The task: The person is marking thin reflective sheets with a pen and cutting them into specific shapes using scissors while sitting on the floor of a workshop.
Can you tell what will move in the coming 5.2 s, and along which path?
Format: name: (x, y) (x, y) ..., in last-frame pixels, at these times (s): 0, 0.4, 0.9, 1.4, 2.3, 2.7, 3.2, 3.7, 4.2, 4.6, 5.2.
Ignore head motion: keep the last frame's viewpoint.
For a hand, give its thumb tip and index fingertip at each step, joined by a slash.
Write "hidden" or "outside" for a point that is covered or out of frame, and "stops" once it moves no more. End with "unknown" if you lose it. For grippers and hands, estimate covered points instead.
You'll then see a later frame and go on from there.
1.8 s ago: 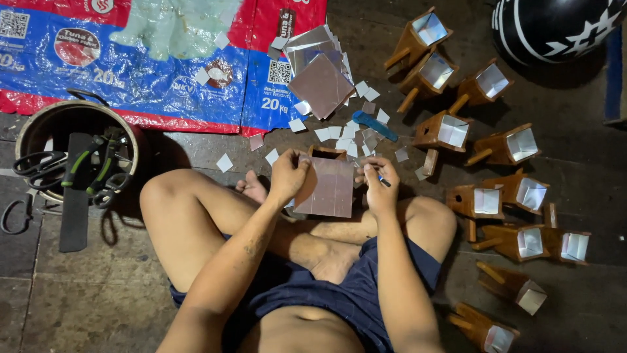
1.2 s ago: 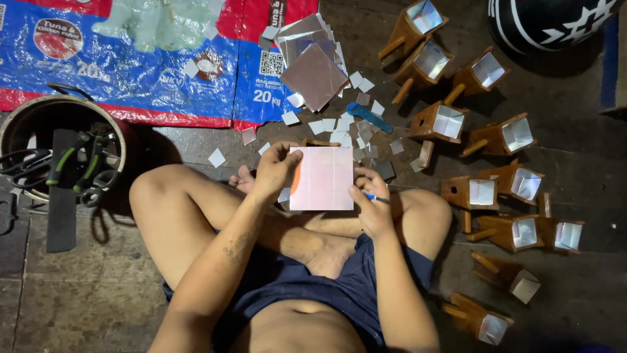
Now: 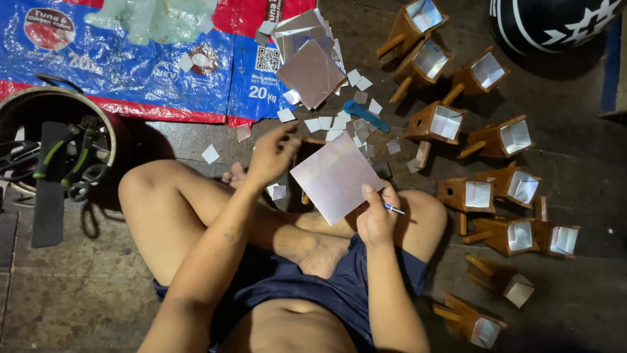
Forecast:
square reflective sheet: (337, 178) (337, 181) (327, 187) (313, 188) (315, 191) stops
blue pen: (391, 208) (392, 205) (382, 194) (362, 186) (359, 183) (359, 183) (359, 181) (368, 181) (324, 171) stops
left hand: (296, 142)/(296, 128) (298, 150)/(291, 151) (289, 156)/(288, 159) (298, 172)/(299, 151) (298, 167)/(297, 160) stops
right hand: (367, 187)/(371, 183) (366, 182)/(370, 180) (356, 177)/(357, 176) (334, 175)/(339, 164) (332, 175)/(336, 164) (332, 174)/(335, 164) (333, 174)/(336, 165) (351, 166)/(358, 163) (309, 169)/(316, 168) stops

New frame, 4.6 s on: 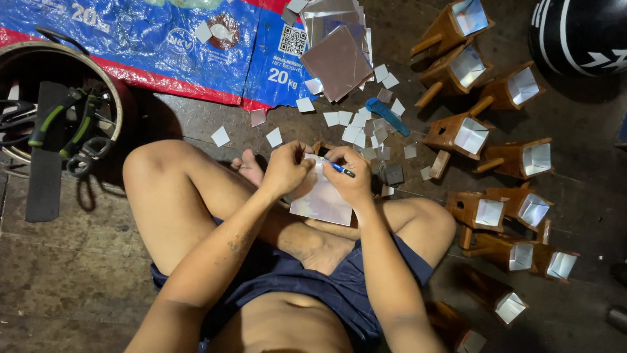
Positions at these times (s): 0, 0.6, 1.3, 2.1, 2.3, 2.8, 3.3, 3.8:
square reflective sheet: (321, 190) (322, 190) (323, 189) (324, 188) (324, 188) (323, 188) (344, 178) (359, 188)
blue pen: (339, 168) (341, 168) (369, 179) (368, 177) (368, 176) (369, 176) (381, 224) (405, 218)
right hand: (322, 163)/(330, 165) (321, 164)/(329, 166) (351, 172)/(360, 174) (350, 169)/(357, 171) (349, 168)/(356, 171) (352, 169)/(358, 170) (360, 204)/(363, 201) (392, 191)/(390, 203)

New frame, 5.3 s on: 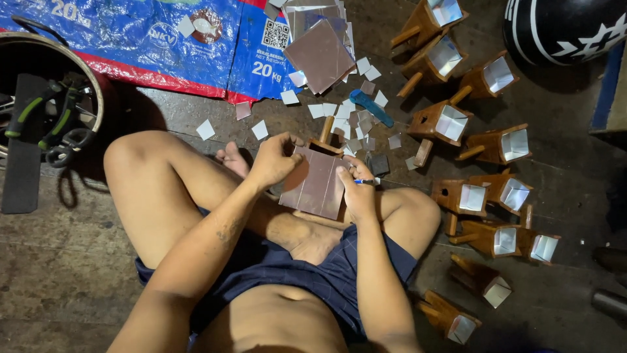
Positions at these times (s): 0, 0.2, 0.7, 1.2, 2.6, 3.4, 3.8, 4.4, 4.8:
blue pen: (364, 181) (362, 179) (359, 178) (361, 178) (365, 178) (363, 177) (374, 179) (330, 164) (326, 161)
right hand: (338, 170)/(342, 156) (337, 167)/(340, 156) (337, 162)/(340, 154) (337, 162)/(341, 154) (342, 163)/(342, 155) (341, 163)/(343, 157) (355, 163)/(357, 158) (315, 159)/(322, 158) (313, 157)/(319, 157)

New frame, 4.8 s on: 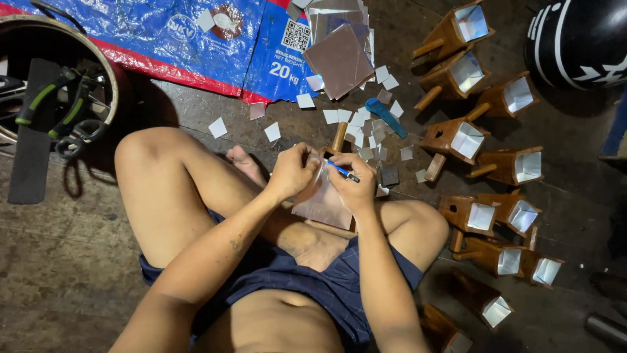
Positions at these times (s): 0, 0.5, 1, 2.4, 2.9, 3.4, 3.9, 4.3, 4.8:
square reflective sheet: (323, 195) (323, 196) (325, 194) (327, 189) (327, 190) (326, 190) (330, 187) (345, 183) (356, 199)
blue pen: (343, 172) (343, 171) (344, 170) (371, 179) (372, 180) (371, 179) (399, 194) (387, 227) (403, 225)
wooden birdhouse box with peg: (334, 154) (334, 154) (334, 154) (334, 154) (334, 154) (334, 154) (334, 154) (334, 154) (329, 168)
right hand: (329, 166)/(336, 167) (329, 166)/(335, 167) (330, 167)/(335, 167) (357, 174)/(363, 174) (358, 174)/(362, 175) (357, 174)/(361, 174) (391, 177)/(390, 171) (359, 207)/(381, 194) (391, 198)/(392, 199)

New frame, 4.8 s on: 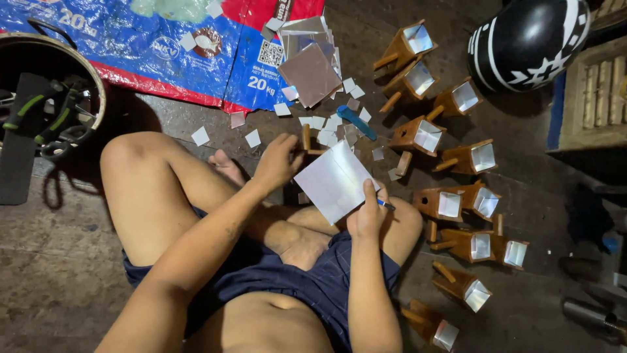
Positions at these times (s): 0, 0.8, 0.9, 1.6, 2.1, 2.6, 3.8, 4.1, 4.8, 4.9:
square reflective sheet: (337, 182) (330, 182) (326, 182) (313, 182) (312, 185) stops
blue pen: (381, 203) (382, 191) (376, 187) (360, 180) stops
wooden birdhouse box with peg: (311, 156) (310, 151) (312, 146) (324, 151) (321, 154) stops
right hand: (369, 179)/(369, 180) (362, 171)/(361, 175) (357, 170)/(356, 173) (339, 166)/(340, 162) (334, 169)/(337, 162) stops

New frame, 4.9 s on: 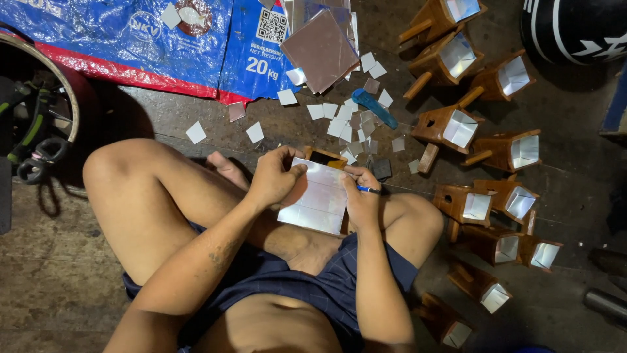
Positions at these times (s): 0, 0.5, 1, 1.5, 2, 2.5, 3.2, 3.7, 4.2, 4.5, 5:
blue pen: (367, 189) (372, 190) (331, 182) (330, 173) (329, 173) (331, 173) (359, 183) (361, 182) (360, 181) (361, 181) (393, 181)
right hand: (340, 175)/(341, 167) (350, 173)/(352, 166) (317, 173)/(324, 175) (314, 168)/(320, 168) (313, 168)/(320, 169) (312, 168)/(320, 169) (341, 174)/(350, 179) (344, 174)/(350, 177) (343, 175)/(349, 177) (341, 175)/(348, 177) (371, 166)/(382, 167)

